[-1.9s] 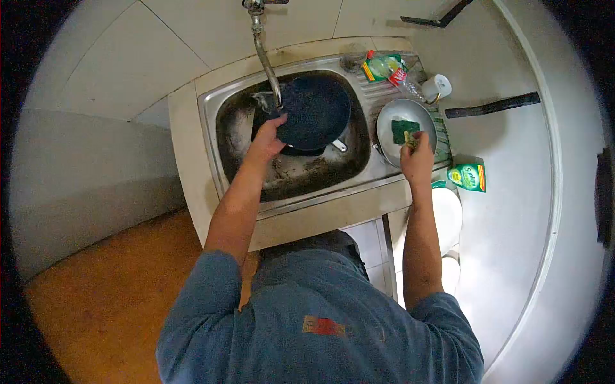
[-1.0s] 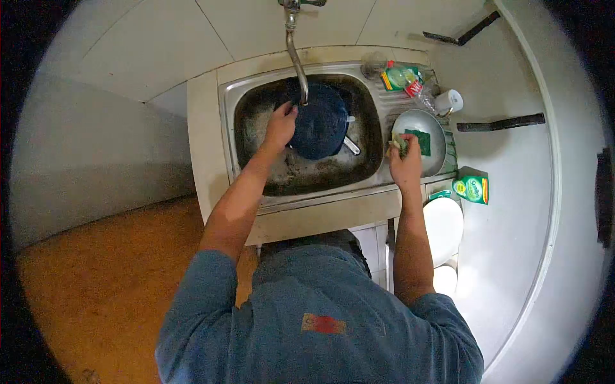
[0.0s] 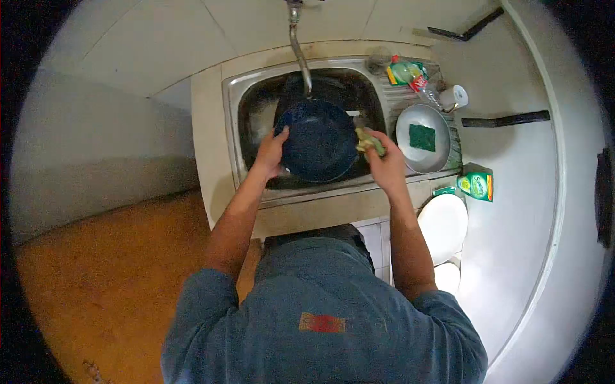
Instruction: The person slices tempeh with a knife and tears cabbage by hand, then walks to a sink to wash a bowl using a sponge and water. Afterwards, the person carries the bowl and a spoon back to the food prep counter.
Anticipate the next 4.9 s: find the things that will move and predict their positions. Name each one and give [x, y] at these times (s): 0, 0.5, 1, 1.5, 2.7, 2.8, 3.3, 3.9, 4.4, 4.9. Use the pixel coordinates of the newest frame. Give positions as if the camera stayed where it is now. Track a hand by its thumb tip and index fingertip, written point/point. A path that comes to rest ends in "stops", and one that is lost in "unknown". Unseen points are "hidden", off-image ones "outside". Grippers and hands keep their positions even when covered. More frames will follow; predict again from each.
dark blue bowl: [318, 140] [255, 158] [250, 150] [249, 146] [254, 143] [266, 143] [258, 133] [254, 128] [237, 146] [247, 157]
yellow-green sponge: [369, 143] [268, 138] [239, 160] [261, 163] [268, 159] [263, 138] [264, 158] [276, 131] [286, 110] [229, 128]
left hand: [287, 126]/[293, 127] [232, 153]/[227, 149] [216, 151]/[227, 147] [214, 149]/[228, 144] [219, 135]/[232, 135] [228, 135]/[240, 133] [227, 129]/[235, 127] [215, 141]/[232, 130] [216, 149]/[224, 141] [229, 148]/[237, 144]
right hand: [368, 146]/[370, 133] [273, 142]/[270, 133] [250, 160]/[244, 146] [265, 160]/[256, 151] [273, 163]/[259, 159] [275, 147]/[264, 138] [273, 170]/[266, 152] [268, 136]/[277, 118] [277, 114]/[284, 104] [232, 135]/[223, 124]

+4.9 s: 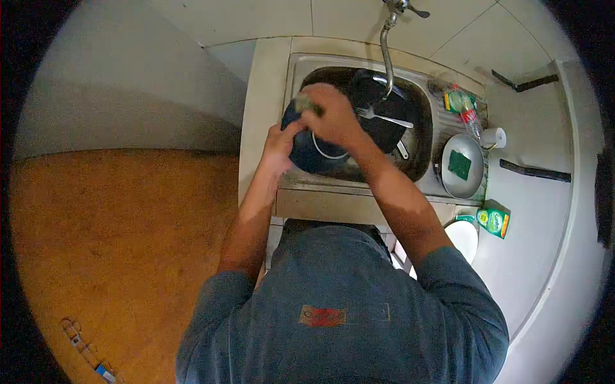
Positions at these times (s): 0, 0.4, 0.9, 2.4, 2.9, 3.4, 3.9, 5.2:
dark blue bowl: [315, 137] [315, 122] [331, 104] [340, 119] [386, 111] [360, 119] [367, 111] [437, 130]
yellow-green sponge: [307, 104] [317, 134] [361, 110] [439, 181] [454, 178] stops
left hand: [301, 123]/[307, 122] [290, 105]/[303, 103] [294, 88]/[308, 92] [316, 111]/[318, 110] [363, 107]/[360, 103] [337, 109]/[337, 108] [343, 102]/[342, 101] [375, 113]/[372, 115]
right hand: [310, 111]/[303, 97] [324, 153]/[313, 135] [356, 115]/[355, 98] [452, 161]/[447, 163] [431, 128]/[429, 118] [354, 95]/[361, 83] [353, 106]/[363, 83] [453, 157]/[464, 142]

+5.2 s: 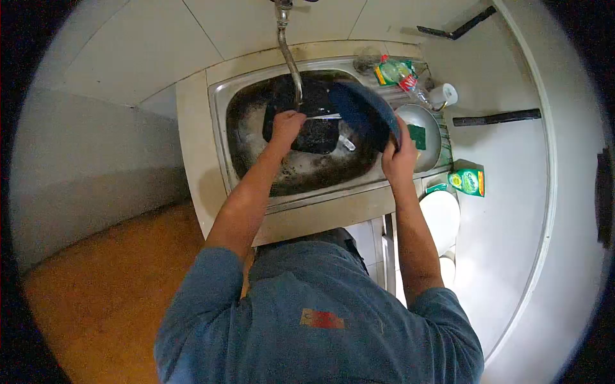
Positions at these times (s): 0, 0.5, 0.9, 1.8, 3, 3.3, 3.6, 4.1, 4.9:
dark blue bowl: [366, 114] [308, 153] [271, 126] [322, 118] [292, 115] [315, 106] [305, 110] [361, 120] [299, 142]
left hand: [303, 117]/[301, 119] [274, 130]/[288, 132] [239, 122]/[247, 115] [287, 102]/[293, 109] [255, 102]/[263, 109] [277, 92]/[281, 97] [277, 104]/[263, 93] [289, 124]/[292, 125] [269, 144]/[278, 142]
right hand: [393, 136]/[401, 116] [342, 154]/[327, 144] [298, 141]/[301, 106] [354, 92]/[358, 110] [323, 89]/[316, 102] [357, 92]/[341, 100] [347, 99]/[333, 104] [406, 124]/[392, 123] [304, 175]/[311, 155]

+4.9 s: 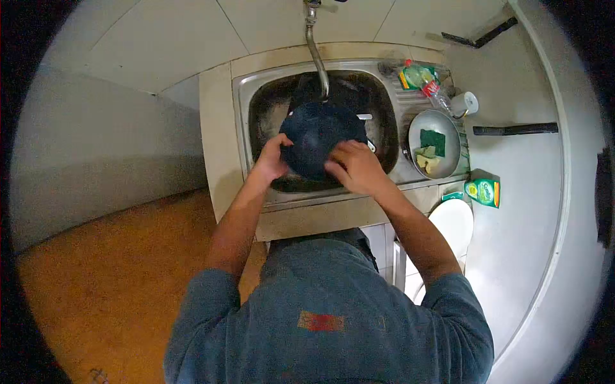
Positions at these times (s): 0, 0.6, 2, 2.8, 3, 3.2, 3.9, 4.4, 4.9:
dark blue bowl: [322, 139] [321, 121] [334, 114] [358, 124] [334, 124] [310, 124] [321, 114] [399, 100] [343, 122]
left hand: [292, 140]/[300, 138] [290, 124]/[291, 127] [309, 106]/[302, 108] [319, 106]/[325, 111] [304, 118]/[317, 121] [281, 122]/[289, 121] [281, 107]/[290, 109] [335, 101]/[331, 106] [312, 115]/[320, 111]
right hand: [326, 173]/[333, 154] [305, 134]/[314, 104] [366, 114]/[370, 111] [387, 126]/[392, 111] [360, 126]/[367, 120] [335, 118]/[350, 117] [343, 114]/[351, 106] [426, 119]/[437, 101] [364, 136]/[374, 125]

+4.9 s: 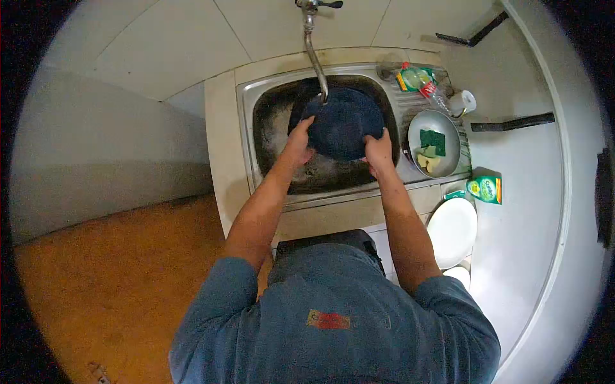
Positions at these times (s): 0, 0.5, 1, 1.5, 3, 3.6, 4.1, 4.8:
dark blue bowl: [343, 124] [318, 121] [317, 130] [299, 117] [250, 139] [247, 148] stops
faucet lever handle: [332, 4] [332, 4] [332, 4] [332, 4] [316, 5] stops
left hand: [313, 118]/[321, 115] [289, 120]/[295, 117] [287, 120]/[292, 115] [271, 119]/[269, 109] [224, 149]/[218, 134] [221, 158]/[215, 144] [223, 162]/[218, 149] [222, 162]/[215, 152]
right hand: [364, 137]/[374, 126] [302, 128]/[312, 102] [305, 133]/[303, 105] [321, 115]/[344, 95] [305, 9]/[315, 16] [327, 102]/[320, 104] [323, 15]/[325, 18] [308, 1]/[315, 6]

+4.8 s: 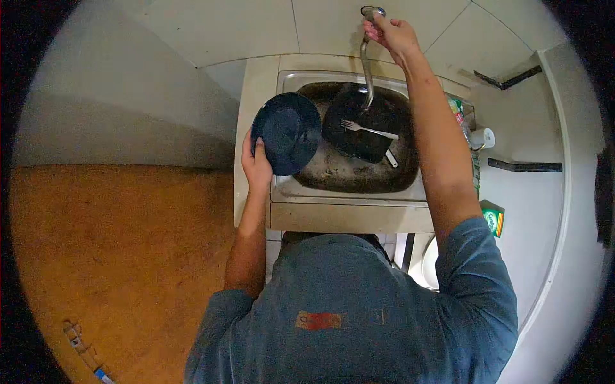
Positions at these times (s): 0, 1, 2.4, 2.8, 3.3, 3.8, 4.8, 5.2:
dark blue bowl: [285, 133] [302, 138] [395, 243] [413, 302] [418, 330] [423, 341] outside outside
metal spoon: hidden hidden hidden [420, 355] [418, 351] outside outside outside
left hand: [258, 139]/[252, 128] [270, 141]/[269, 132] [370, 225]/[373, 209] [405, 301]/[411, 289] [416, 329]/[419, 320] [426, 338]/[428, 330] outside outside
right hand: [377, 14]/[379, 19] [410, 131]/[400, 126] [413, 277]/[416, 269] [412, 347]/[407, 350] [404, 349]/[402, 351] outside/[398, 382] outside outside

